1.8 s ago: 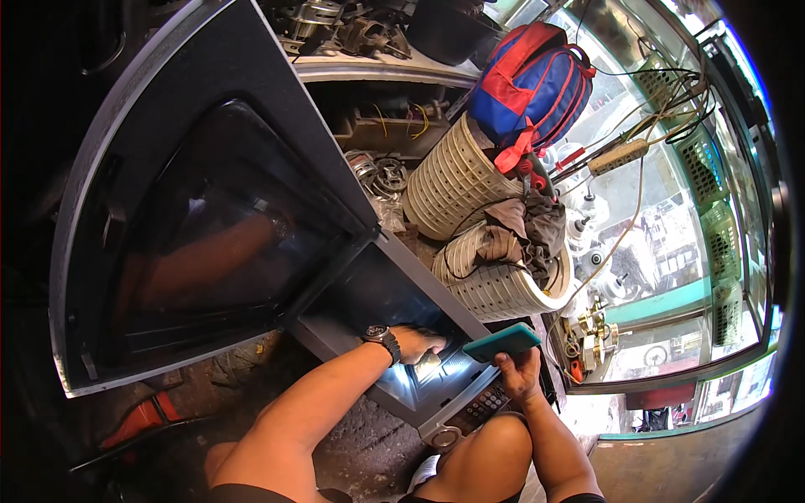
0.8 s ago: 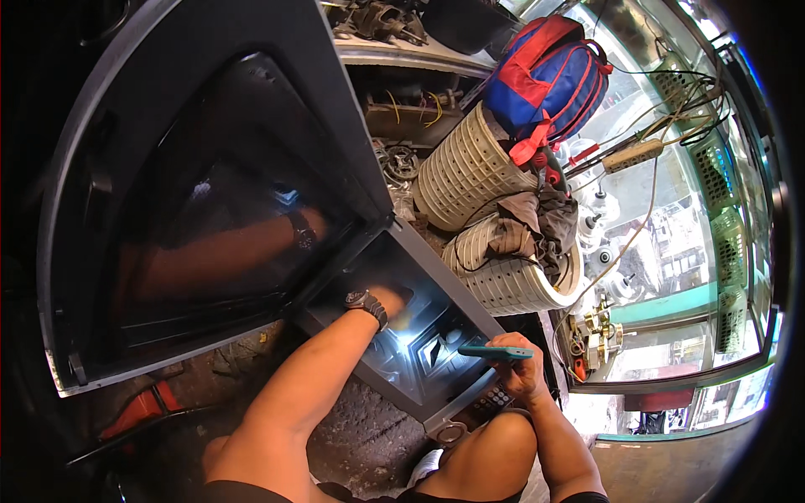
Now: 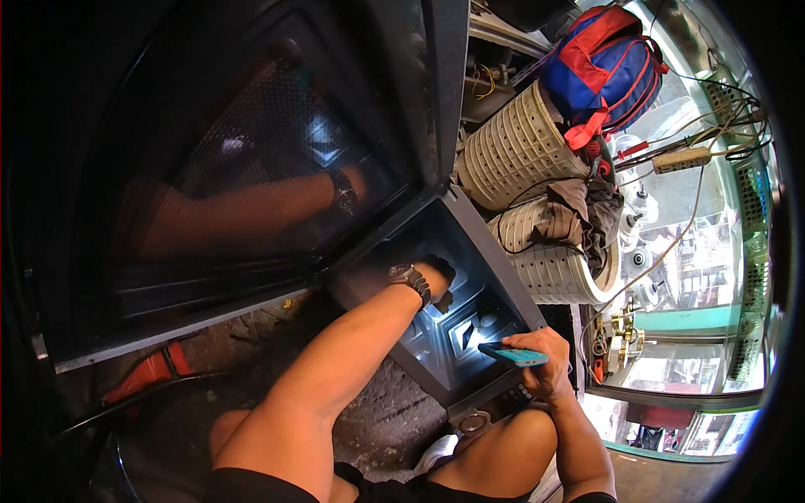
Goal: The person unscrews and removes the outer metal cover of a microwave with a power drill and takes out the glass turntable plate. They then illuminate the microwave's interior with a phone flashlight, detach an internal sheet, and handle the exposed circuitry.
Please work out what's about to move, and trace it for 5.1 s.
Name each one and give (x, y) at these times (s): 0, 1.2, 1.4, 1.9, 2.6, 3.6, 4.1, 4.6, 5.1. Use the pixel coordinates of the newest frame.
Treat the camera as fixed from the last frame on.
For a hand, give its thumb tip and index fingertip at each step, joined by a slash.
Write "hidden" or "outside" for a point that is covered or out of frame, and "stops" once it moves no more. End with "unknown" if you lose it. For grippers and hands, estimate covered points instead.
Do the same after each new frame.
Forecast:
teal mobile phone: (513, 355) (530, 327) (529, 334) (535, 331) (532, 328) (508, 364) (511, 357) (517, 353) (539, 332)
small tan mica sheet: (443, 301) (433, 286) (425, 319) (384, 423) (419, 389) (406, 380) (407, 390) (411, 394) (462, 348)
left hand: (443, 293)/(443, 283) (427, 286)/(431, 283) (418, 293)/(422, 292) (363, 410)/(377, 405) (401, 381)/(412, 371) (394, 374)/(398, 363) (391, 371)/(393, 366) (393, 376)/(393, 372) (448, 335)/(450, 330)
right hand: (520, 356)/(517, 345) (523, 344)/(535, 326) (526, 345)/(537, 329) (532, 341)/(538, 328) (528, 340)/(535, 324) (516, 367)/(516, 357) (508, 363)/(518, 348) (517, 359)/(526, 344) (536, 340)/(542, 331)

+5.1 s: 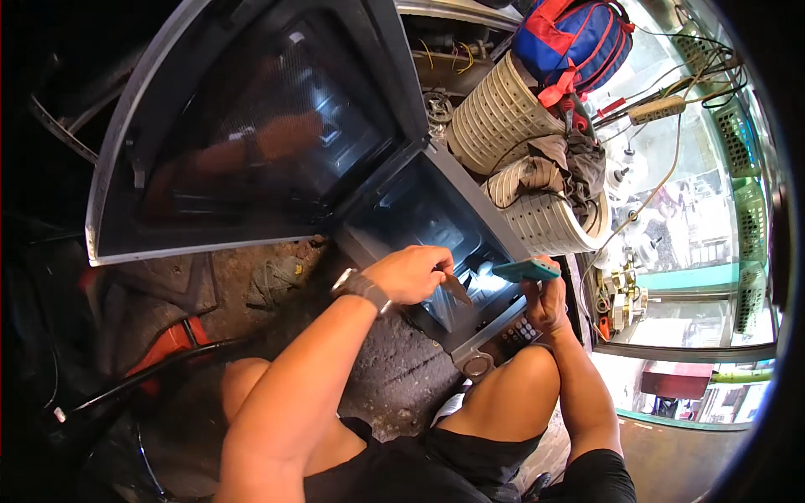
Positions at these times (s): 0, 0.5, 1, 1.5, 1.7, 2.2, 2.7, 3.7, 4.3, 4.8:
teal mobile phone: (526, 270) (527, 274) (529, 274) (526, 273) (528, 274) (529, 273) (529, 273) (530, 275) (507, 272) (514, 278)
left hand: (441, 277)/(443, 273) (455, 277)/(452, 278) (458, 274)/(460, 273) (459, 275)/(461, 277) (460, 287)/(461, 282) (472, 283)/(471, 279) (456, 277)/(460, 278) (469, 282)/(471, 266) (475, 268)/(468, 266) (476, 266)/(471, 272)

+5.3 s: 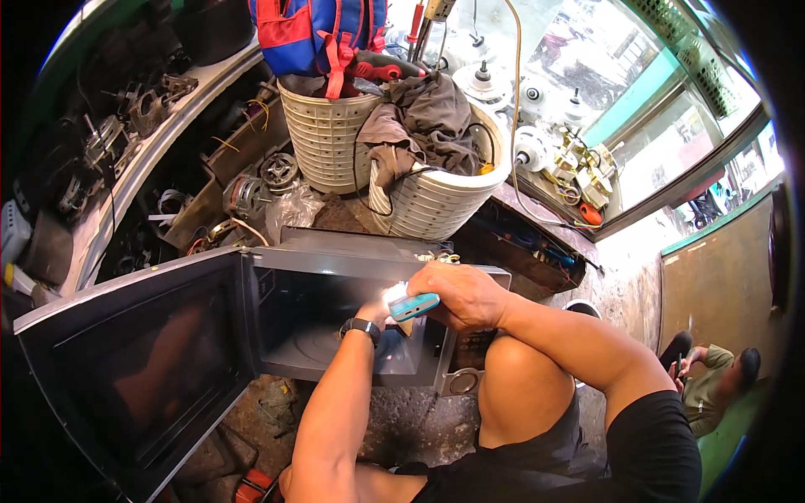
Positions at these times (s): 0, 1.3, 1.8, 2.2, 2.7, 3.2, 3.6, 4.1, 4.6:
teal mobile phone: (414, 306) (411, 305) (407, 296) (397, 298) (395, 286) (506, 214) (599, 264) (616, 236) (598, 257)
microwave door with dark window: (145, 365) (145, 365) (145, 365) (151, 362) (212, 411) (315, 363) (326, 334) (331, 316) (331, 326)
left hand: (411, 286)/(413, 291) (411, 309)/(410, 304) (317, 346)/(305, 344) (73, 388)/(58, 382) outside/(147, 421) (414, 401)/(390, 350) (425, 354)/(416, 302) (441, 321)/(421, 280) (425, 269)/(396, 260)
right hand: (424, 311)/(416, 293) (423, 311)/(417, 291) (424, 307)/(420, 287) (416, 314)/(414, 293) (411, 300)/(407, 278) (514, 222)/(507, 198) (611, 275)/(597, 242) (624, 248)/(612, 224) (604, 269)/(596, 241)

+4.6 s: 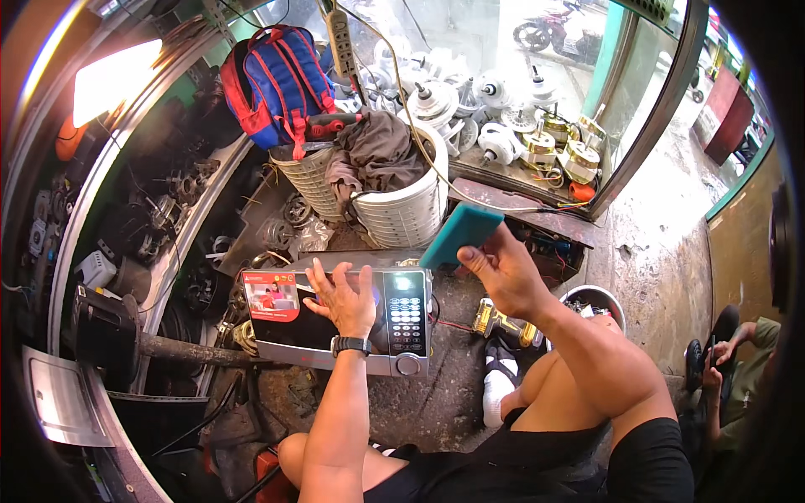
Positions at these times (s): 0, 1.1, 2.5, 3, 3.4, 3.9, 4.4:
teal mobile phone: (460, 238) (458, 313) (425, 353) (411, 351) (413, 365) (426, 431) (390, 475)
silver microwave oven: (340, 314) (342, 334) (348, 310) (342, 310) (350, 308) stops
microwave door with dark window: (314, 317) (316, 374) (299, 331) stops
left hand: (366, 270)/(347, 266) (317, 343)/(286, 362) (310, 327)/(281, 309) (298, 333)/(272, 324) (379, 406)/(372, 382) (407, 434)/(416, 416) (415, 485)/(401, 448)
right hand: (463, 248)/(463, 223) (462, 327)/(458, 313) (436, 366)/(430, 346) (423, 366)/(421, 345) (426, 376)/(419, 361) (443, 432)/(424, 421) (427, 466)/(409, 459)

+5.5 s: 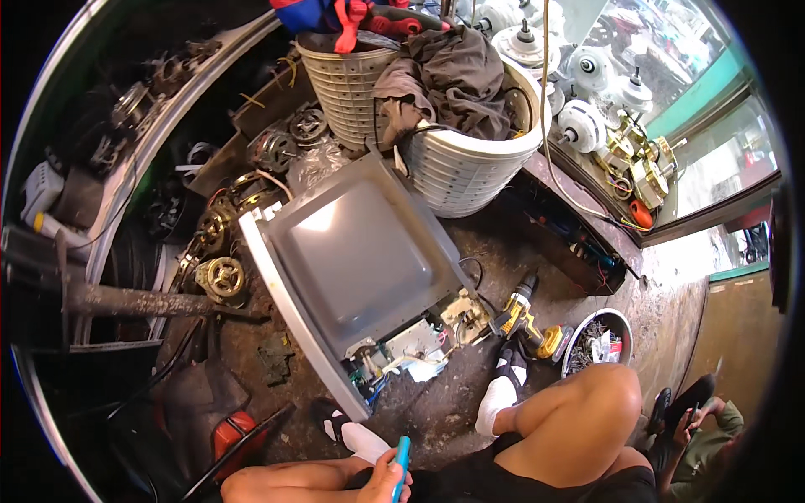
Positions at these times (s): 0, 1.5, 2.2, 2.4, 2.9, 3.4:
right hand: (516, 424)/(528, 409) (565, 388)/(575, 376) (600, 316)/(599, 307) (591, 310)/(591, 285) (511, 361)/(528, 333) (486, 347)/(502, 308)

